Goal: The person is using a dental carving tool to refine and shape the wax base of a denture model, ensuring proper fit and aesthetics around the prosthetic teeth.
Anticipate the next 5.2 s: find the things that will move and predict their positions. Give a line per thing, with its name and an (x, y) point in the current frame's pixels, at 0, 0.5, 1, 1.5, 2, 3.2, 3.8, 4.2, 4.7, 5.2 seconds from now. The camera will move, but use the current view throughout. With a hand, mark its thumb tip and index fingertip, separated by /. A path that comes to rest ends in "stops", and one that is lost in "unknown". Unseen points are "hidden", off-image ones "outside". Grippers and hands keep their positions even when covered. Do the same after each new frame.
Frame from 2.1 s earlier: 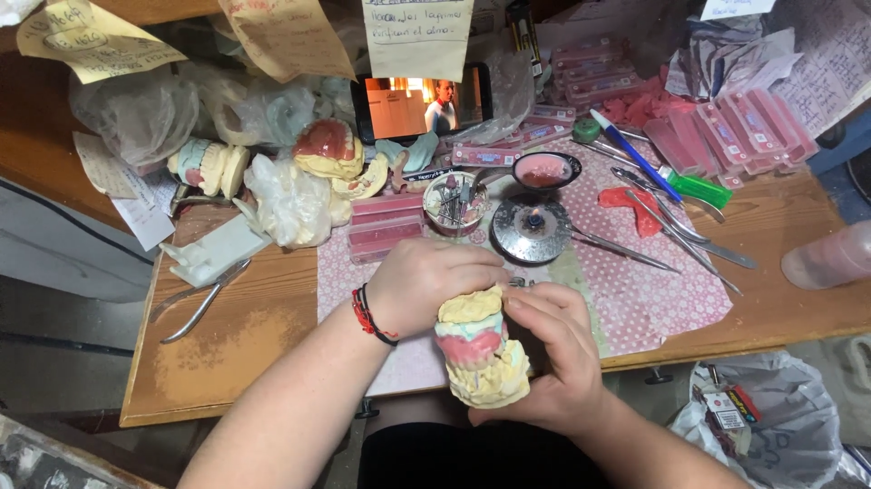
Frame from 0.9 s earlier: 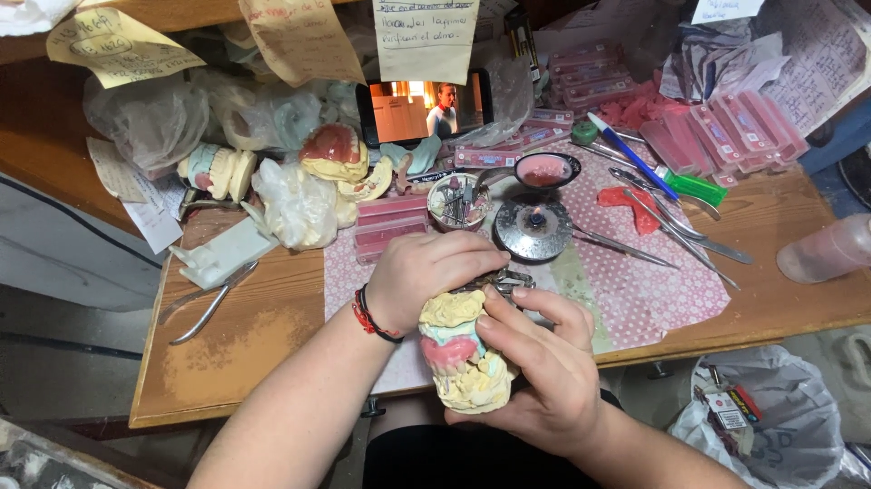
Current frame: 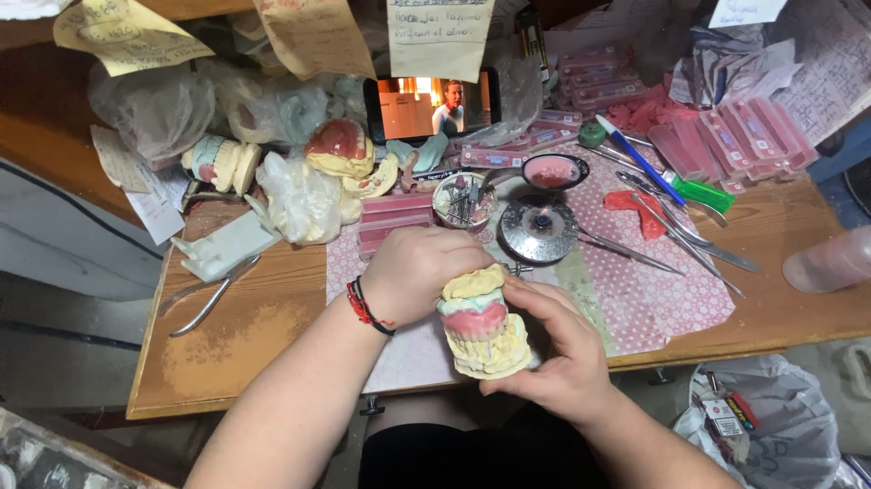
small prosthetic tooth: hidden hidden hidden hidden hidden hidden hidden hidden (503, 271) (573, 262)
left hand: (480, 274)/(489, 265) (479, 272)/(486, 267) (482, 274)/(490, 267) (483, 275)/(491, 268) (484, 275)/(490, 268) (498, 278)/(504, 255) (497, 275)/(495, 270) (494, 274)/(496, 264) (491, 276)/(496, 258) (503, 304)/(503, 290)
right hand: (485, 392)/(509, 289) (486, 388)/(511, 292) (483, 390)/(511, 294) (484, 392)/(511, 295) (484, 392)/(511, 295) (495, 393)/(534, 333) (514, 268)/(503, 251) (508, 258)/(493, 250) (516, 277)/(498, 247) (649, 261)/(653, 257)

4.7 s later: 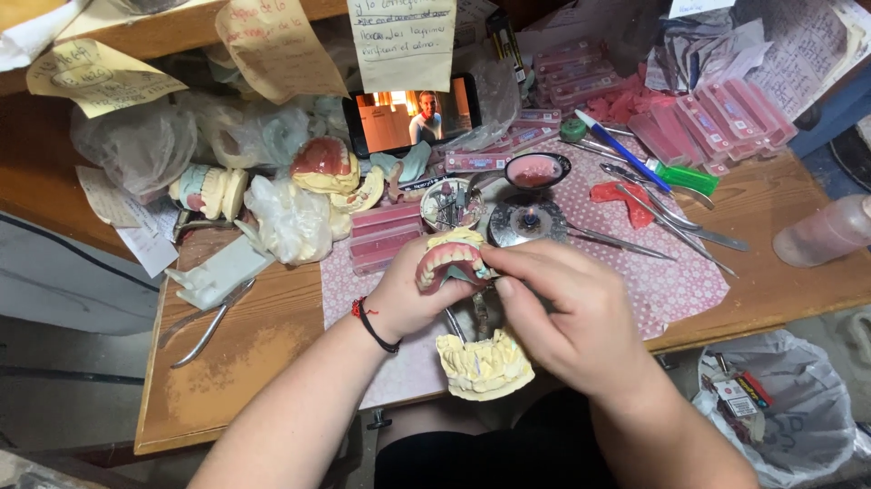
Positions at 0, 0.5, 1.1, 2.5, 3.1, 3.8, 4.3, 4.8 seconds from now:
denture model on metal articulator: (470, 315) (477, 334) (470, 336) (473, 324) (465, 325) (459, 323) (462, 334) (458, 337)
metal wax carving tool: (615, 243) (616, 243) (679, 207) (619, 190) (618, 190) (609, 214) (581, 268) (564, 283)
small prosthetic tooth: (491, 276) (563, 259) (620, 245) stops
left hand: (482, 281)/(487, 262) (497, 307)/(496, 293) (489, 326)/(488, 285) (496, 289)/(496, 271) (488, 295)/(495, 276) (480, 290)/(489, 269) (483, 305)/(492, 287) (476, 313)/(499, 296)
right hand: (504, 281)/(484, 253) (639, 252)/(643, 247) (694, 226)/(671, 209) (636, 182)/(612, 178) (641, 190)/(613, 182) (632, 213)/(605, 208) (613, 268)/(589, 265) (588, 291)/(577, 283)

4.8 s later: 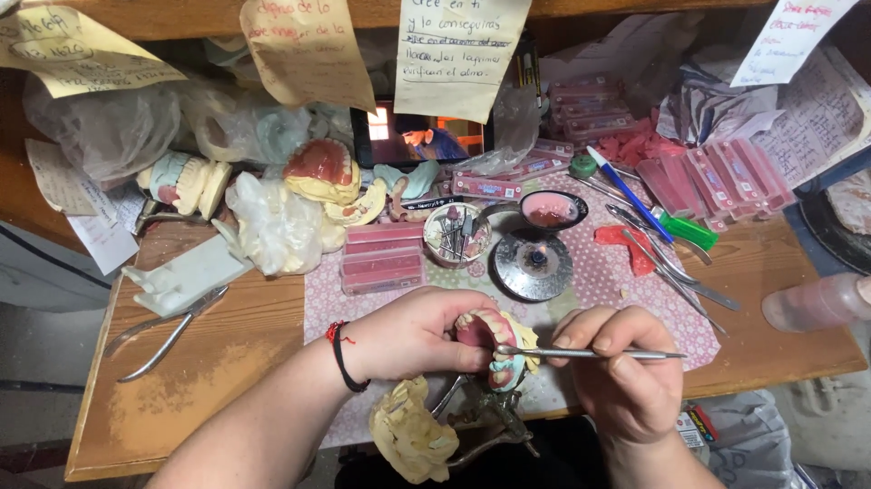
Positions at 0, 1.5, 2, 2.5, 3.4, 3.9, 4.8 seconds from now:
metal wax carving tool: (592, 353) (605, 315) (658, 262) (627, 271) (646, 318) (584, 340) (640, 240)
left hand: (481, 361)/(506, 344) (484, 363)/(500, 349) (483, 338)/(489, 317) (494, 342)/(497, 317) (487, 365)/(500, 342) (493, 368)/(499, 349) (480, 366)/(503, 340)
right hand: (616, 363)/(602, 351) (625, 316)/(609, 313) (659, 257)/(644, 246) (643, 265)/(613, 258) (661, 316)/(631, 315) (618, 332)/(592, 333) (651, 229)/(629, 227)

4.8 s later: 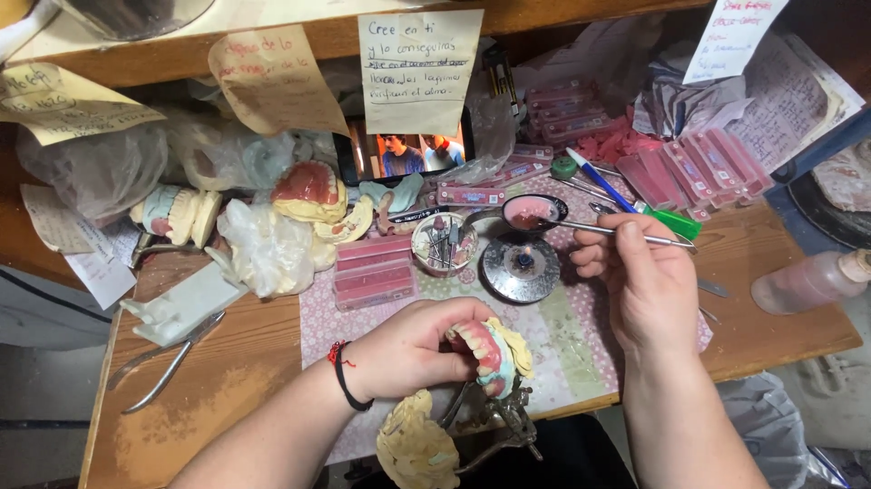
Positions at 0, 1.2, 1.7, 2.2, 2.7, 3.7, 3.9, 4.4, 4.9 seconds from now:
metal wax carving tool: (615, 234) (571, 338) (569, 327) (560, 336) (562, 339) (604, 296) (568, 344) stops
left hand: (470, 368)/(490, 341) (478, 366)/(496, 337) (480, 369)/(498, 335) (477, 371)/(501, 335) (482, 372)/(502, 333) (486, 372)/(502, 336) (492, 370)/(503, 339) (487, 369)/(503, 333) (484, 366)/(502, 331)
right hand: (624, 222)/(605, 222) (600, 337)/(572, 334) (600, 318)/(570, 319) (589, 321)/(567, 329) (592, 322)/(571, 332) (623, 291)/(596, 292) (597, 336)/(570, 339) (593, 335)/(566, 338) (597, 342)/(570, 340)

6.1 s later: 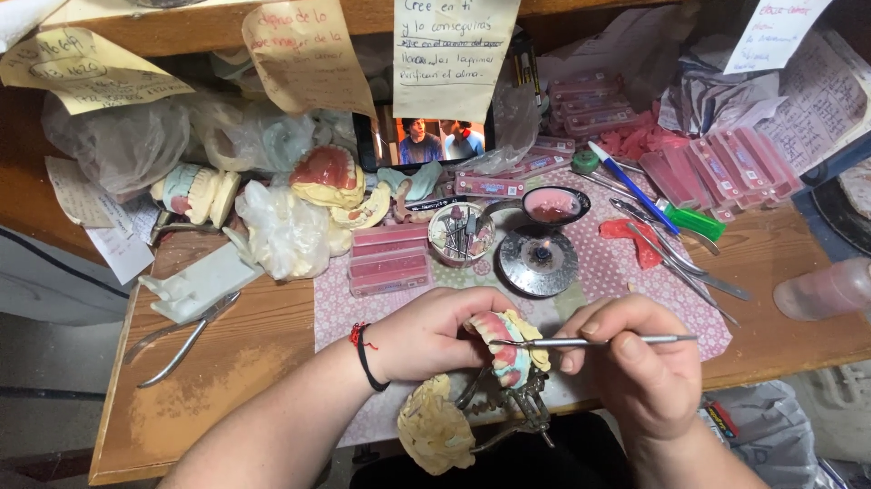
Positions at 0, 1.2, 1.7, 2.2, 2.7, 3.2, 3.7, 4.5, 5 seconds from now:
denture model on metal articulator: (478, 384) (477, 389) (479, 386) (480, 384) (479, 382) (478, 371) (480, 358) stops
metal wax carving tool: (596, 341) (637, 344) (623, 356) (618, 362) (614, 361) (712, 268) (731, 267) (661, 309) (655, 321)
left hand: (510, 357)/(520, 328) (495, 364)/(515, 329) (493, 362)/(516, 326) (486, 358)/(514, 318) (484, 353)/(514, 312) (492, 334)/(504, 302) (472, 322)/(480, 281) (476, 339)/(480, 275) (487, 336)/(485, 285)
right hand: (620, 341)/(589, 336) (647, 333)/(611, 330) (627, 353)/(593, 343) (619, 361)/(590, 351) (622, 360)/(591, 351) (675, 253)/(658, 246) (679, 254)/(654, 238) (628, 309)/(624, 302) (644, 295)/(629, 284)

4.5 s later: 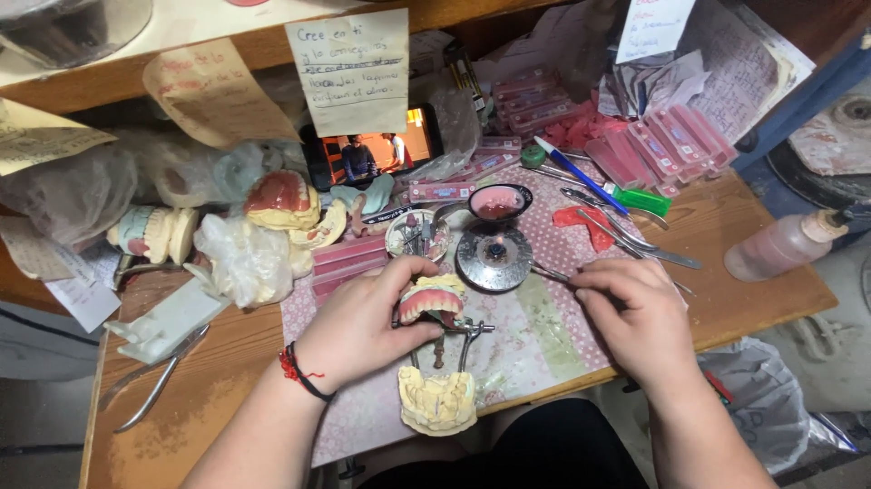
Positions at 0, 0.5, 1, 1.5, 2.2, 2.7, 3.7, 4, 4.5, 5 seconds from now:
denture model on metal articulator: (437, 353) (438, 354) (433, 354) (436, 354) (415, 379) stops
small prosthetic tooth: hidden hidden (601, 270) (536, 309) (425, 325) (432, 341) (439, 358) (407, 327) (396, 302) (404, 311)
left hand: (434, 336)/(431, 273) (444, 332)/(439, 283) (444, 333)/(439, 278) (443, 368)/(437, 244) (439, 346)/(436, 328) (435, 350)/(435, 338) (439, 367)/(443, 352) (408, 330)/(411, 330) (396, 303)/(396, 303) (406, 314)/(408, 317)
right hand: (580, 288)/(575, 282) (593, 273)/(580, 264) (613, 269)/(607, 261) (535, 323)/(557, 293) (439, 348)/(462, 347) (455, 346)/(474, 338) (457, 366)/(471, 354) (520, 312)/(546, 288) (518, 182)/(517, 128) (525, 189)/(535, 143)

